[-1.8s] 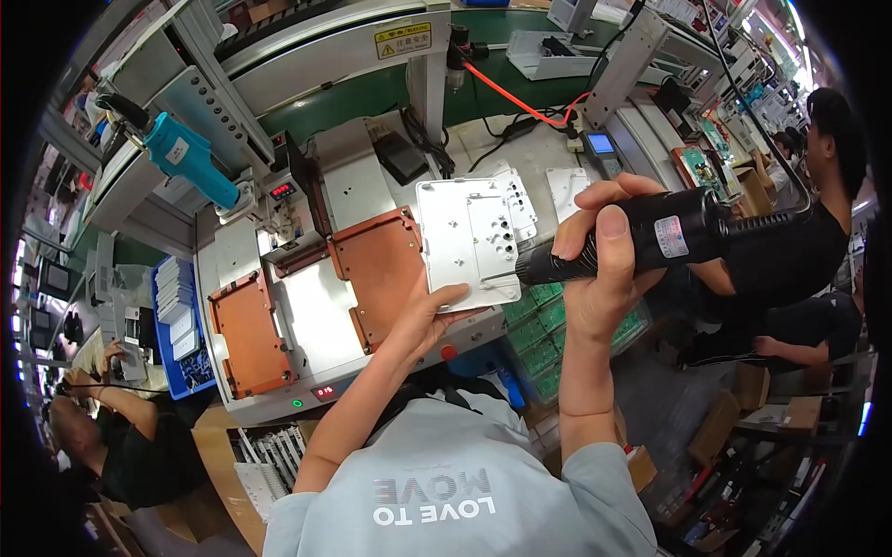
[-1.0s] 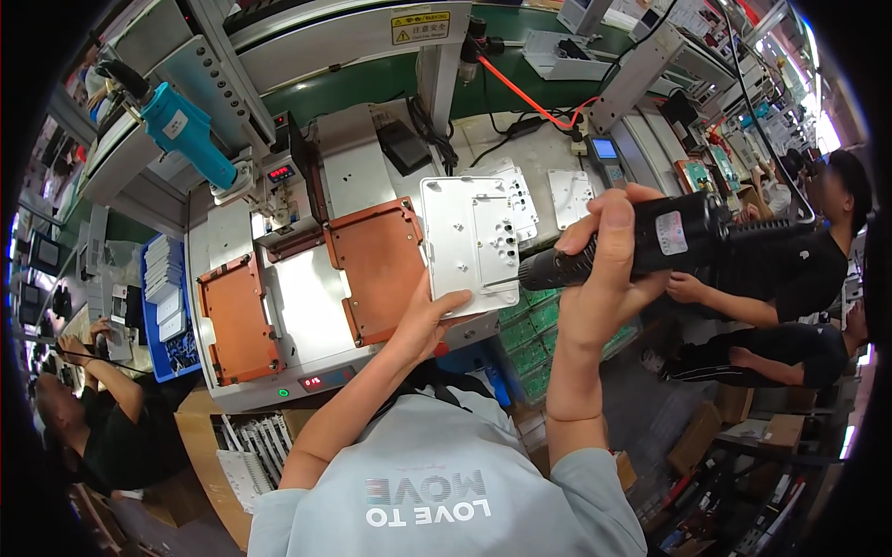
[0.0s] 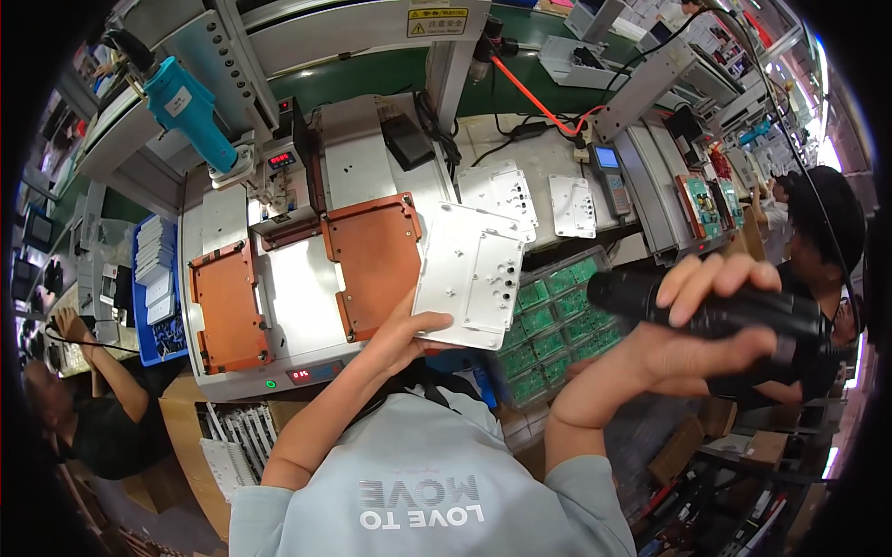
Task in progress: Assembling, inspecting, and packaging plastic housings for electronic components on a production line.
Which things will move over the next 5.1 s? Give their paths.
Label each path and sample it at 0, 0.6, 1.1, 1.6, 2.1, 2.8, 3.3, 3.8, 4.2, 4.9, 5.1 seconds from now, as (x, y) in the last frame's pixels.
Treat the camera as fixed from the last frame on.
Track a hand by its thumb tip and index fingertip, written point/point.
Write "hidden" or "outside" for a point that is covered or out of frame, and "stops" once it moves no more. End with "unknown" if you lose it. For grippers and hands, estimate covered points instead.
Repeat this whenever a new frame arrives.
black electric screwdriver: (704, 306) (654, 257) (625, 219) (465, 94) (442, 76) (501, 86) (567, 139) (588, 153) (600, 174) (648, 182) (692, 199)
white housing panel with holes: (468, 274) (403, 250) (393, 264) (391, 273) (387, 268) (376, 260) (383, 267) stops
left hand: (450, 318)/(449, 281) (393, 295)/(381, 263) (381, 302)/(373, 277) (378, 306)/(368, 285) (381, 301)/(362, 282) (354, 264)/(334, 237) (400, 168)/(414, 166) (415, 166)/(414, 170) (406, 164)/(406, 165) (421, 173)/(431, 176) (434, 178)/(445, 186)
right hand: (775, 357)/(757, 264) (680, 233)/(670, 206) (654, 188)/(645, 170) (464, 65)/(483, 52) (419, 56)/(443, 53) (520, 60)/(523, 49) (636, 126)/(616, 96) (613, 140)/(606, 126) (596, 155)/(600, 141) (709, 183)/(682, 142) (768, 214)/(729, 165)

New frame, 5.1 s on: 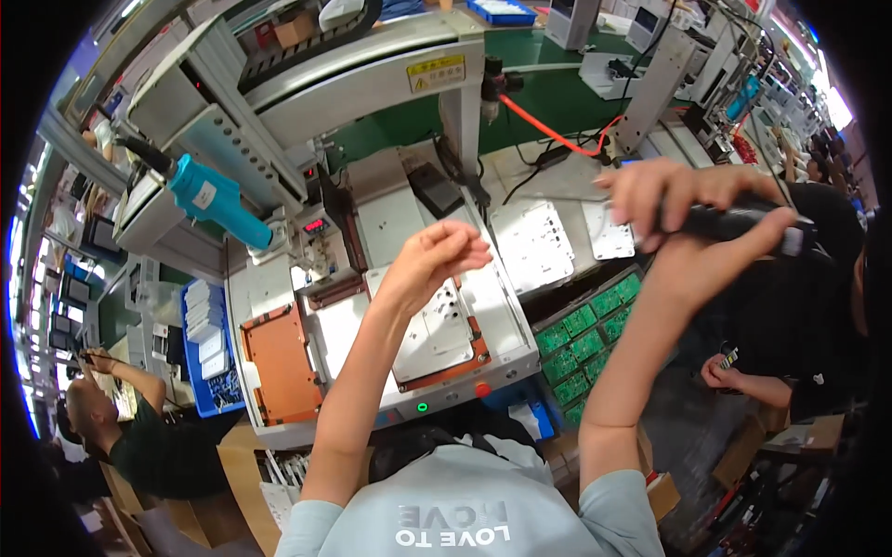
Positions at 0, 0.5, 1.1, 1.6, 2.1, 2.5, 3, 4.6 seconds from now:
white housing panel with holes: (429, 331) (429, 331) (429, 331) (427, 310) (427, 312) (422, 310) (474, 288) (558, 260)
left hand: (460, 231)/(472, 236) (479, 299)/(490, 309) (453, 360)/(471, 373) (410, 351)/(389, 331) (409, 348)/(391, 328) (398, 346)/(387, 326) (442, 326)/(435, 301) (546, 298)/(538, 258)
right hand: (790, 219)/(743, 173) (563, 314)/(560, 299) (474, 363)/(474, 354) (480, 332)/(481, 326) (477, 335)/(477, 328) (475, 337)/(474, 328) (526, 320)/(529, 317) (604, 294)/(605, 294)

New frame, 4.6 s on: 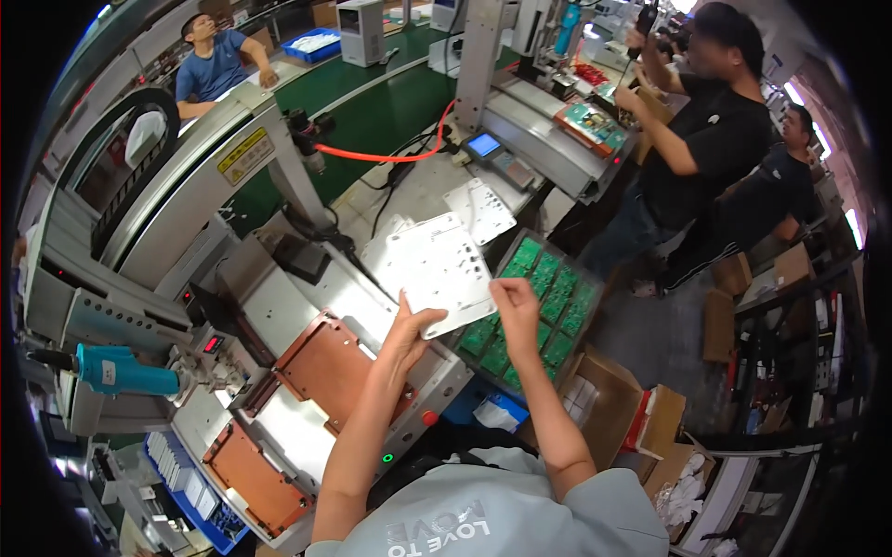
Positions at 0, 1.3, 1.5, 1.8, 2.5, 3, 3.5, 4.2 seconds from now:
black electric screwdriver: hidden (517, 134) (537, 247) (538, 323) (455, 369) (472, 352) (451, 388) (441, 401)
white housing panel with holes: (440, 273) (354, 322) (343, 359) (329, 385) (335, 391) stops
left hand: (444, 315)/(422, 280) (367, 367)/(342, 329) (352, 402)/(331, 363) (343, 428)/(317, 394) (346, 430)/(322, 397) (351, 427)/(324, 394) stops
right hand: (497, 284)/(498, 283) (503, 151)/(529, 134) (538, 210)/(530, 181) (581, 290)/(566, 226) (464, 341)/(462, 274) (478, 322)/(482, 257) (456, 381)/(456, 306) (423, 401)/(438, 330)

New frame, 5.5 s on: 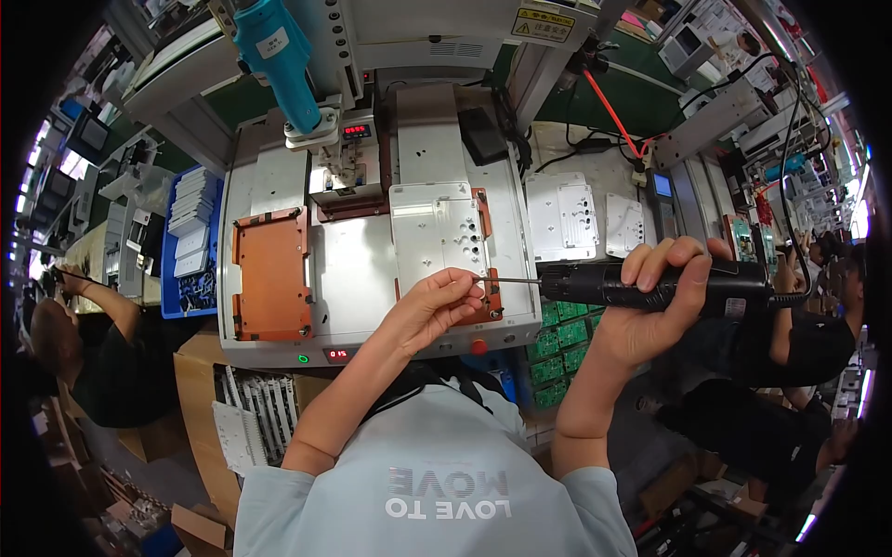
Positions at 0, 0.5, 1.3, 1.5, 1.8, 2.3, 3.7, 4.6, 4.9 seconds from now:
black electric screwdriver: (655, 285) (662, 294) (657, 311) (662, 314) (659, 303) (622, 277) (595, 268) (650, 179) (636, 172)
left hand: (460, 272)/(473, 278) (458, 276)/(468, 277) (461, 269)/(473, 275) (462, 275)/(473, 280) (458, 275)/(458, 264) (431, 260)/(392, 229) (426, 262)/(397, 228) (421, 264)/(394, 232) (415, 265)/(390, 235)
right hand: (704, 267)/(715, 235) (724, 275)/(725, 250) (700, 298)/(711, 271) (708, 301)/(716, 273) (704, 285)/(712, 259) (603, 243)/(631, 225) (533, 245)/(569, 229) (651, 157)/(660, 161) (639, 149)/(648, 155)

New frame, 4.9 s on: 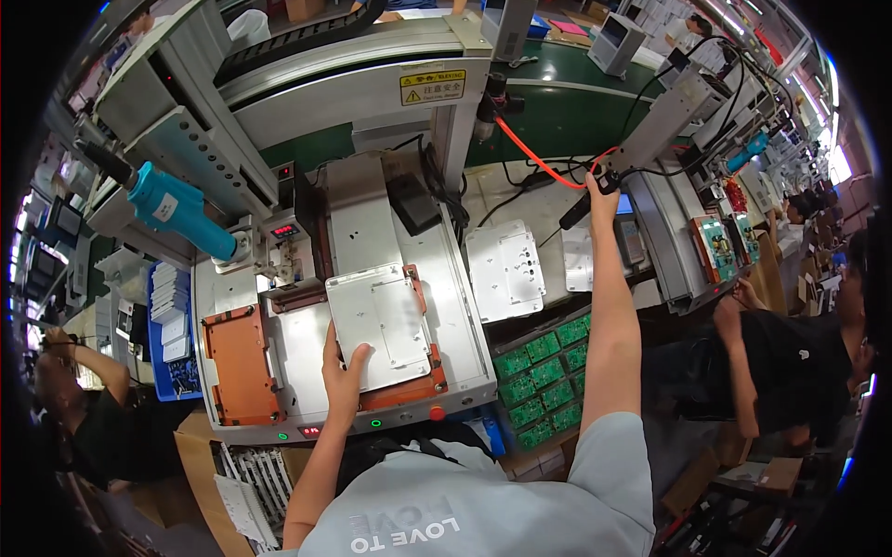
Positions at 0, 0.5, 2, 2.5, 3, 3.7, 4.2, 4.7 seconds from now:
black electric screwdriver: (588, 201) (591, 195) (592, 181) (592, 181) (592, 181) hidden hidden hidden
white housing panel with holes: (379, 327) (372, 336) (355, 338) (573, 281) (588, 261) stops
left hand: (364, 347)/(338, 320) (357, 356)/(332, 329) (336, 348)/(316, 324) (418, 346)/(411, 305) (395, 355)/(391, 326) (390, 364)/(387, 339) (248, 460)/(240, 448) (249, 506)/(237, 500)
right hand: (588, 175)/(599, 177) (586, 181)/(600, 183) (460, 339)/(459, 314) (604, 312)/(598, 301) (618, 279)/(608, 280) (531, 408)/(526, 407) (392, 458)/(393, 453) (306, 430)/(307, 422)

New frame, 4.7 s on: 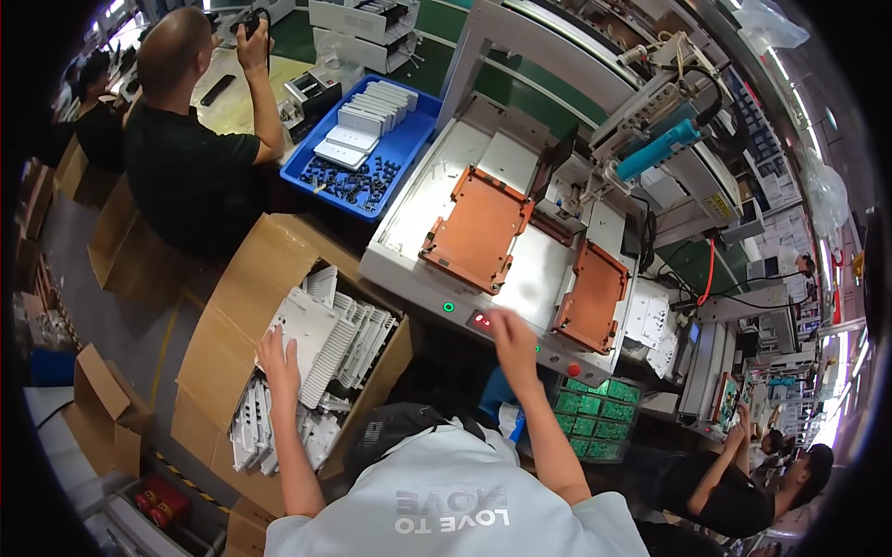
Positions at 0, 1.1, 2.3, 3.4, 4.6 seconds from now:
white ribbed housing panel with holes: (307, 345) (305, 348) (305, 326) (257, 391) (292, 361)
left hand: (290, 345)/(277, 330) (277, 366)/(275, 360) (329, 374)/(291, 354) (262, 393)/(297, 372) (305, 368)/(330, 381)
right hand: (494, 316)/(492, 311) (478, 198)/(477, 184) (349, 310)/(339, 305) (335, 254)/(337, 242) (348, 168)/(354, 163)

